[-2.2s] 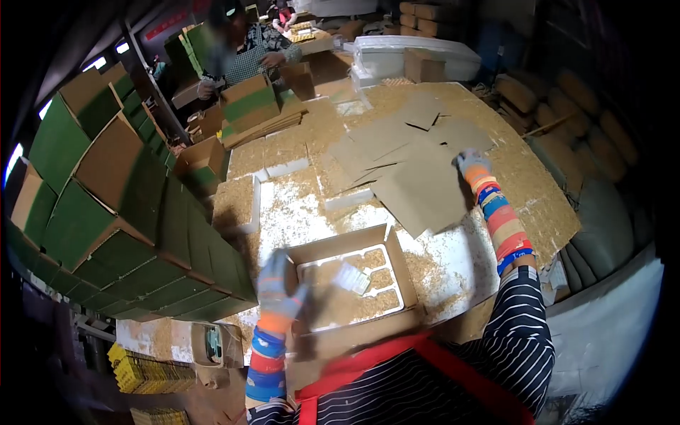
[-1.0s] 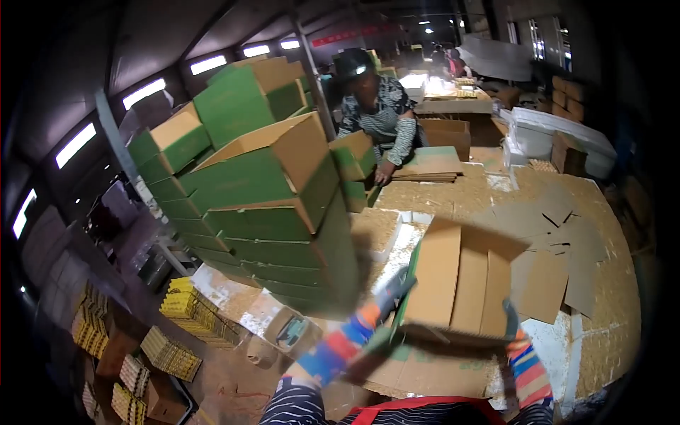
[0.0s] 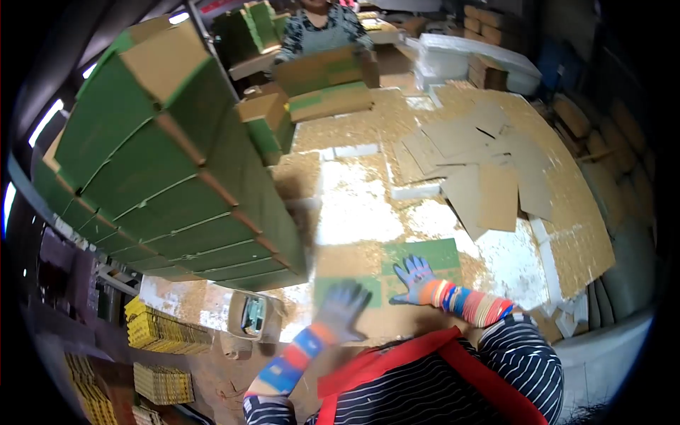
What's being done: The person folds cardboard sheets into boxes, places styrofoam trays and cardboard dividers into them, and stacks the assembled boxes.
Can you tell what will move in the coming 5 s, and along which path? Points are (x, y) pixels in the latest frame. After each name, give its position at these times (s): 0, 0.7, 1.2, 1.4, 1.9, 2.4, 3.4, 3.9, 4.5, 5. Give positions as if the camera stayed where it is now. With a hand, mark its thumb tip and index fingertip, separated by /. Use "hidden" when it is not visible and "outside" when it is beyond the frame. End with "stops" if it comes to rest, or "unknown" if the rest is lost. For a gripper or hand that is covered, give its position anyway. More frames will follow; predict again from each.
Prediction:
green and brown cardboard box: (385, 282) (448, 234) (433, 264) (403, 265) (386, 243) (386, 255) (379, 260) (389, 261) (405, 292) (399, 270)
styrofoam tray with husks: (297, 178) (297, 178) (297, 178) (297, 178) (297, 178) (297, 178) (350, 211) (362, 148) (404, 269) (396, 277)
left hand: (363, 331)/(364, 292) (338, 234)/(340, 219) (335, 255)/(336, 242) (360, 279)/(317, 244) (330, 269)/(326, 257) (337, 273)/(322, 251) (340, 276)/(323, 253) (344, 267)/(328, 243) (340, 255)/(340, 242) (262, 293)/(253, 287)
right hand: (391, 300)/(394, 263) (417, 277)/(418, 251) (428, 272)/(416, 248) (418, 261)/(413, 239) (437, 247)/(428, 229) (364, 197)/(360, 186) (356, 195)/(371, 185) (372, 123)/(368, 127) (390, 244)/(378, 232) (387, 258)/(380, 246)

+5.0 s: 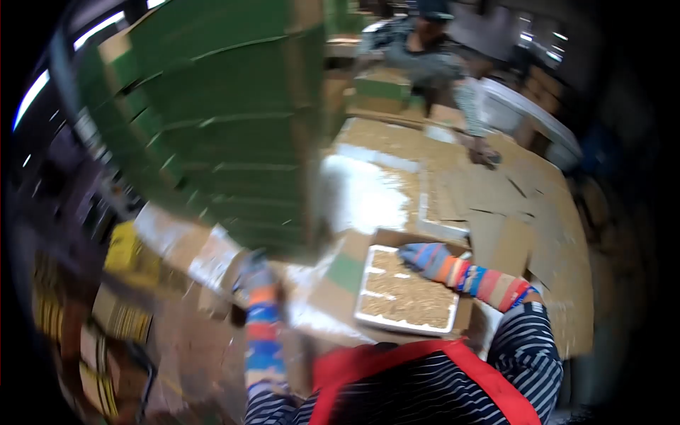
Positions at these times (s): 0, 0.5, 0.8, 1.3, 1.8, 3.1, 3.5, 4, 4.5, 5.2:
green and brown cardboard box: (218, 32) (218, 32) (218, 32) (218, 32) (218, 32) (218, 32) (218, 32) (218, 32) (218, 32) (273, 27)
green and brown cardboard box: (414, 289) (414, 289) (414, 289) (414, 289) (423, 285) (466, 294) (449, 234) (502, 89) outside outside
stack of green boxes: (234, 133) (234, 133) (234, 133) (234, 133) (234, 133) (234, 133) (234, 133) (234, 133) (241, 138) (273, 115)
cardboard divider sheet: (512, 250) (512, 250) (508, 254) (494, 219) (451, 208) (458, 297) (449, 226) hidden hidden hidden
small box of leaflets: (242, 278) (242, 278) (242, 278) (242, 278) (242, 278) (242, 278) (242, 278) (301, 287) (376, 297) (376, 297)
small paper leaflet: hidden hidden (234, 252) (404, 266) (415, 297) hidden hidden hidden hidden hidden
left hand: (274, 261)/(266, 253) (238, 275)/(230, 268) (241, 258)/(227, 255) (405, 273)/(405, 264) (397, 260)/(402, 248) (434, 296)/(411, 276) (344, 256)/(341, 241) (291, 282)/(280, 281) (154, 69)/(154, 61) (150, 78)/(161, 64)
right hand: (407, 269)/(404, 256) (450, 250)/(448, 239) (485, 263)/(508, 255) (498, 237)/(502, 216) (458, 261)/(456, 235) (475, 300)/(475, 290) (488, 265)/(477, 257) (533, 155)/(506, 132) outside (329, 208)/(324, 221)

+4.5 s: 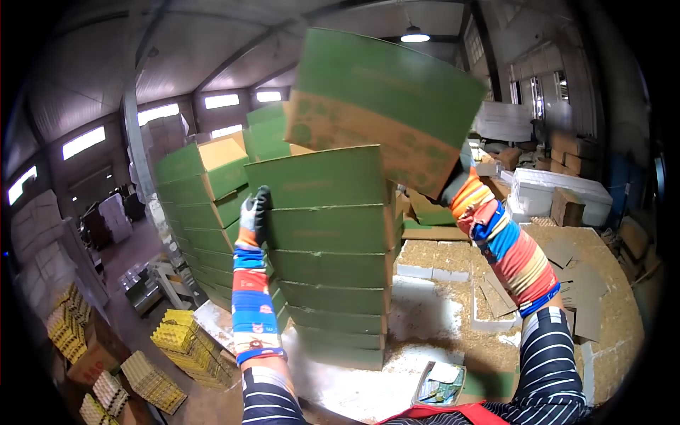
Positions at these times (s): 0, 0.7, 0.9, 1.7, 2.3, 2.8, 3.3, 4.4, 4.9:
green and brown cardboard box: (317, 176) (349, 166) (318, 172) hidden hidden hidden hidden hidden hidden
green and brown cardboard box: (382, 112) (331, 130) (323, 132) (293, 142) stops
green and brown cardboard box: (491, 385) (491, 385) (491, 385) (491, 385) (534, 367) (577, 348) (579, 344) (541, 356) (543, 362)
stack of green boxes: (324, 260) (347, 242) (320, 246) (316, 259) stops
left hand: (263, 194)/(259, 185) (263, 203)/(269, 191) (235, 204)/(241, 195) (325, 308)/(312, 288) (497, 418)/(506, 394) (532, 364)/(533, 357) (529, 352)/(530, 331) (476, 382)/(485, 369) (502, 366)/(508, 343)
right hand: (447, 125)/(412, 127) (397, 318)/(392, 329) (364, 331)/(359, 339) (385, 342)/(379, 338) (527, 404)/(535, 374) (565, 350)/(565, 334) (584, 379)/(584, 365) (558, 378)/(565, 354) (517, 327)/(521, 335)

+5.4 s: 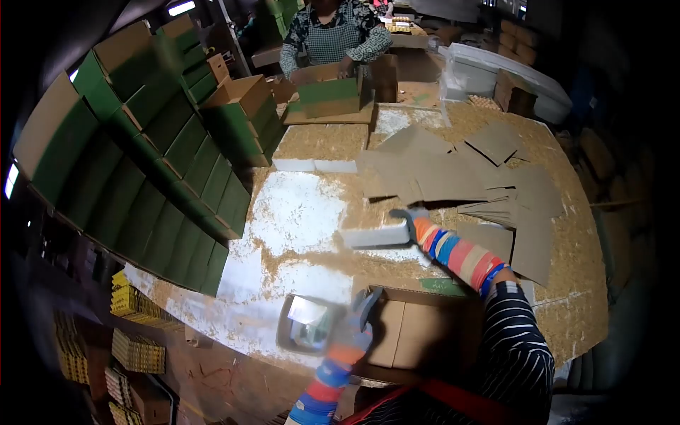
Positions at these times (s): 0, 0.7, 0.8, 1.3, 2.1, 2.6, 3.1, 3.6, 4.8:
green and brown cardboard box: (414, 335) (420, 360) (418, 359) (424, 358) (434, 334) stops
styrofoam tray with husks: (375, 225) (440, 317) (434, 325) (439, 323) (428, 334) stops
small paper leaflet: hidden hidden hidden hidden (308, 319) (304, 304) (301, 309) (295, 312) (424, 322)
left hand: (365, 322)/(372, 291) (366, 310)/(370, 293) (365, 305)/(370, 291) (375, 299)/(379, 289) (385, 302)/(385, 290) (298, 309)/(281, 289) (307, 316)/(293, 301) (304, 322)/(301, 315) (418, 327)/(418, 311)
right hand: (391, 224)/(394, 216) (496, 311)/(483, 292) (488, 314)/(474, 291) (491, 311)/(469, 290) (412, 358)/(403, 323) (427, 337)/(424, 309) (435, 346)/(433, 334) (526, 399)/(528, 388) (544, 277)/(548, 267)

